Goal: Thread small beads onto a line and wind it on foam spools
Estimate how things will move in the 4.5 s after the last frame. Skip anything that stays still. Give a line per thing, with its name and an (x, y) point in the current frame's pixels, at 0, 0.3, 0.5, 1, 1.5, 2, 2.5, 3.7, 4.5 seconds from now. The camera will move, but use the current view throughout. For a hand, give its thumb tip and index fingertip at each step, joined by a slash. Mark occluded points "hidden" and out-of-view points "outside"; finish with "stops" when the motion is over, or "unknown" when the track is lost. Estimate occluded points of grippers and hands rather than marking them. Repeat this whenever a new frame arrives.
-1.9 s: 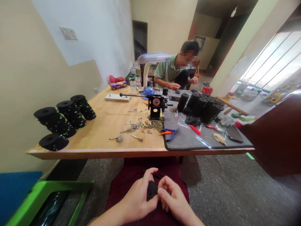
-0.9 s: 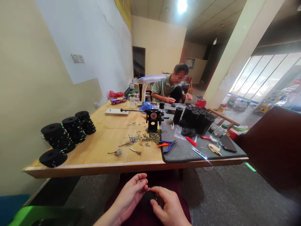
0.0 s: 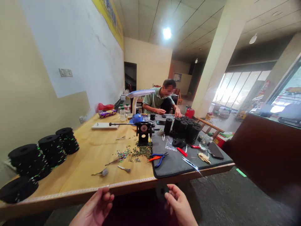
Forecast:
black foam spool: (162, 192) (173, 166) (173, 163) (169, 168) (167, 171) (166, 166) (176, 159) (177, 163) (177, 163)
right hand: (164, 192)/(164, 189) (175, 167)/(178, 166) (173, 162)/(176, 160) (169, 170)/(172, 170) (169, 174)/(170, 174) (168, 168)/(170, 168) (175, 157)/(177, 158) (158, 194)/(158, 200) (159, 206)/(156, 208)

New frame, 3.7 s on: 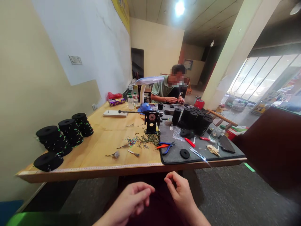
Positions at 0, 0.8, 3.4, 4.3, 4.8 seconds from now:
brownish bead threader bundle: (124, 146) (124, 146) (124, 134) (148, 187) (150, 185)
left hand: (152, 185)/(153, 189) (164, 180)/(163, 190) (123, 137)/(123, 138) (155, 190)/(147, 193) (155, 190)/(148, 190)
right hand: (166, 179)/(166, 184) (167, 190)/(164, 191) (154, 185)/(156, 191) (151, 184)/(154, 190) (151, 184)/(154, 190)

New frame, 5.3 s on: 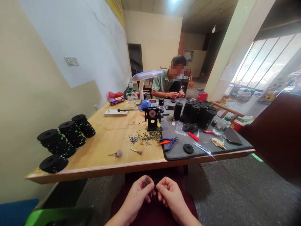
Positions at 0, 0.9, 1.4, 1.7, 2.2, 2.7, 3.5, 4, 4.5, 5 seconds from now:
brownish bead threader bundle: (153, 184) (150, 184) (151, 187) (150, 188) (148, 188) (144, 186) (141, 185) (139, 179) (140, 183) (132, 148)
left hand: (157, 183)/(153, 186) (152, 184)/(152, 187) (155, 187)/(154, 192) (155, 189)/(155, 193) (156, 189)/(155, 191) (155, 186)/(155, 189) (154, 189)/(152, 189) (154, 178)/(151, 185) (151, 180)/(151, 186) (132, 151)/(133, 149)
right hand: (156, 182)/(159, 189) (154, 184)/(159, 191) (155, 181)/(157, 185) (158, 179)/(161, 184) (159, 179)/(162, 185) (155, 182)/(157, 186) (159, 181)/(162, 186) (156, 184)/(156, 187) (149, 184)/(153, 185) (157, 178)/(160, 182)

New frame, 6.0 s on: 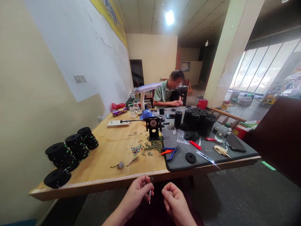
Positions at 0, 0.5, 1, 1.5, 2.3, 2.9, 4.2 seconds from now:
gray bead threader bundle with pale stem: (150, 188) (155, 200) (156, 198) (153, 198) (151, 198) (153, 200) (146, 194)
left hand: (154, 184)/(151, 185) (158, 196)/(153, 199) (160, 199)/(154, 202) (160, 193)/(157, 198) (158, 192)/(155, 196) (161, 194)/(157, 200) (154, 186)/(154, 189)
right hand: (163, 188)/(165, 193) (158, 189)/(161, 196) (157, 191)/(160, 197) (158, 190)/(161, 197) (157, 195)/(160, 203) (161, 189)/(162, 195) (160, 205)/(163, 207)

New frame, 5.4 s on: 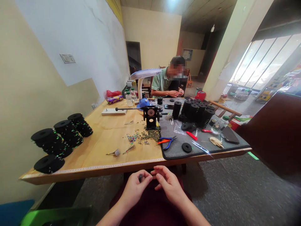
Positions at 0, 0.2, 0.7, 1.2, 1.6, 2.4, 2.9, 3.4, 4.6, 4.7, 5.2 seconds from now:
gray bead threader bundle with pale stem: (141, 178) (141, 179) (138, 158) (138, 153) stops
left hand: (153, 175)/(151, 181) (152, 176)/(151, 182) (140, 158)/(141, 157) (141, 143)/(144, 144) (145, 142)/(147, 144) (152, 182)/(147, 177) (152, 182)/(148, 176) (150, 184)/(149, 175) (153, 182)/(153, 183) (152, 181)/(152, 186) (149, 173)/(147, 180)
right hand: (156, 175)/(154, 169) (149, 177)/(150, 177) (157, 174)/(161, 179) (160, 175)/(162, 179) (162, 175)/(162, 179) (150, 188)/(152, 193) (149, 186)/(154, 191) (150, 183)/(153, 188) (154, 185)/(153, 189) stops

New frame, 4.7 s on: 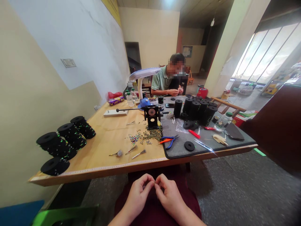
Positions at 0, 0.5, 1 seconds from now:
left hand: (155, 181)/(155, 187) (151, 173)/(150, 180) (143, 169)/(140, 176)
right hand: (156, 185)/(156, 188) (157, 186)/(155, 189) (167, 180)/(163, 181)

